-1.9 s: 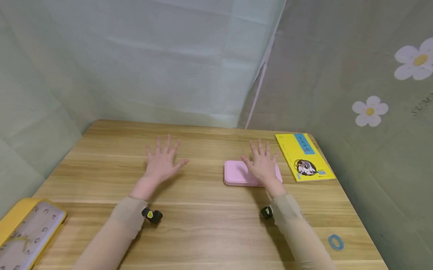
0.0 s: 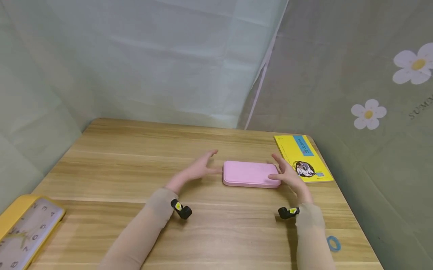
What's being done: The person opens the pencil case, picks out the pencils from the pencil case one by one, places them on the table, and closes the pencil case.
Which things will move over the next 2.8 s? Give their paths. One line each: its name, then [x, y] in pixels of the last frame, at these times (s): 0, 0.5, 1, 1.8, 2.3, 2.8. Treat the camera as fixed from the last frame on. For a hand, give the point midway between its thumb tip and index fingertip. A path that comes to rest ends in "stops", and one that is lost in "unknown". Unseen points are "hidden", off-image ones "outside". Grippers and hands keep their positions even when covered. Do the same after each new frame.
left hand: [212, 160] [221, 171] [221, 172] [221, 172] [223, 171] [226, 167]
right hand: [263, 165] [267, 173] stops

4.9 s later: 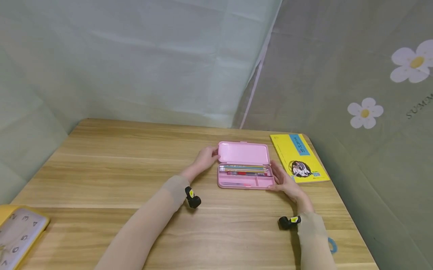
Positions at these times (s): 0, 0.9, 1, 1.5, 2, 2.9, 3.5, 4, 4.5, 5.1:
yellow pencil: hidden hidden hidden hidden hidden [245, 167] [245, 166] [239, 165] [214, 162] [181, 163]
left hand: [212, 151] [218, 155] [219, 158] [221, 169] [221, 170] [223, 170] [224, 168] [217, 166] [192, 162] [157, 164]

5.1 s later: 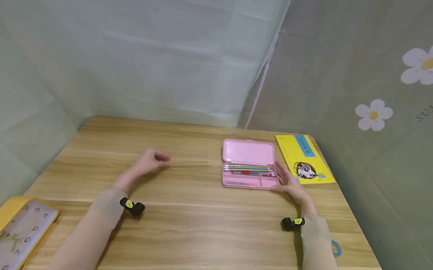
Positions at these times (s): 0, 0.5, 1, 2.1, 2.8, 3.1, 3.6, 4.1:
left hand: [162, 162] [157, 164] [157, 164] [205, 156] [226, 158] [227, 165] [226, 169] [226, 169]

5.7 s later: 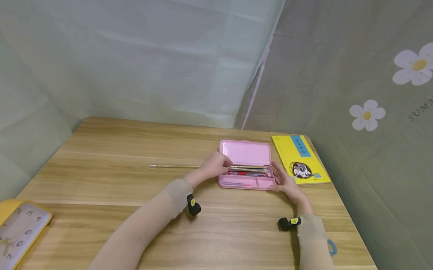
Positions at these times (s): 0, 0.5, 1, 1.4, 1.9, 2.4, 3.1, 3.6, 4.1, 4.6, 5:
yellow pencil: [246, 167] [242, 167] [224, 161] [196, 161] [179, 166] [177, 170] stops
left hand: [222, 168] [219, 166] [202, 160] [173, 160] [153, 166] [150, 168] [150, 169] [149, 170] [150, 168] [170, 160] [201, 158]

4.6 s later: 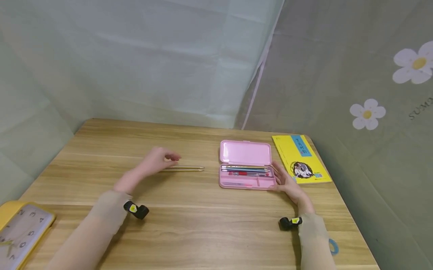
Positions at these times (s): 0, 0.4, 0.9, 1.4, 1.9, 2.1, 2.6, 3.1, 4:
left hand: [171, 161] [201, 159] [223, 164] [226, 168] [225, 169] [225, 169] [225, 169] [225, 169] [219, 166]

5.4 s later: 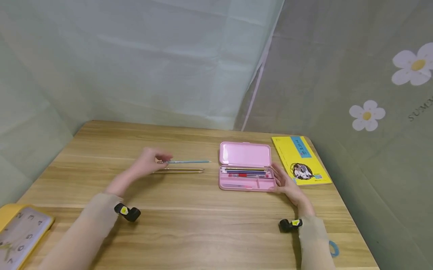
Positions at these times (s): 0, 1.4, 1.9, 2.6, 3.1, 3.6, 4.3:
blue pencil: [184, 162] [175, 175] stops
left hand: [162, 160] [152, 175] [152, 175] [161, 173] [191, 164] [216, 163] [224, 168]

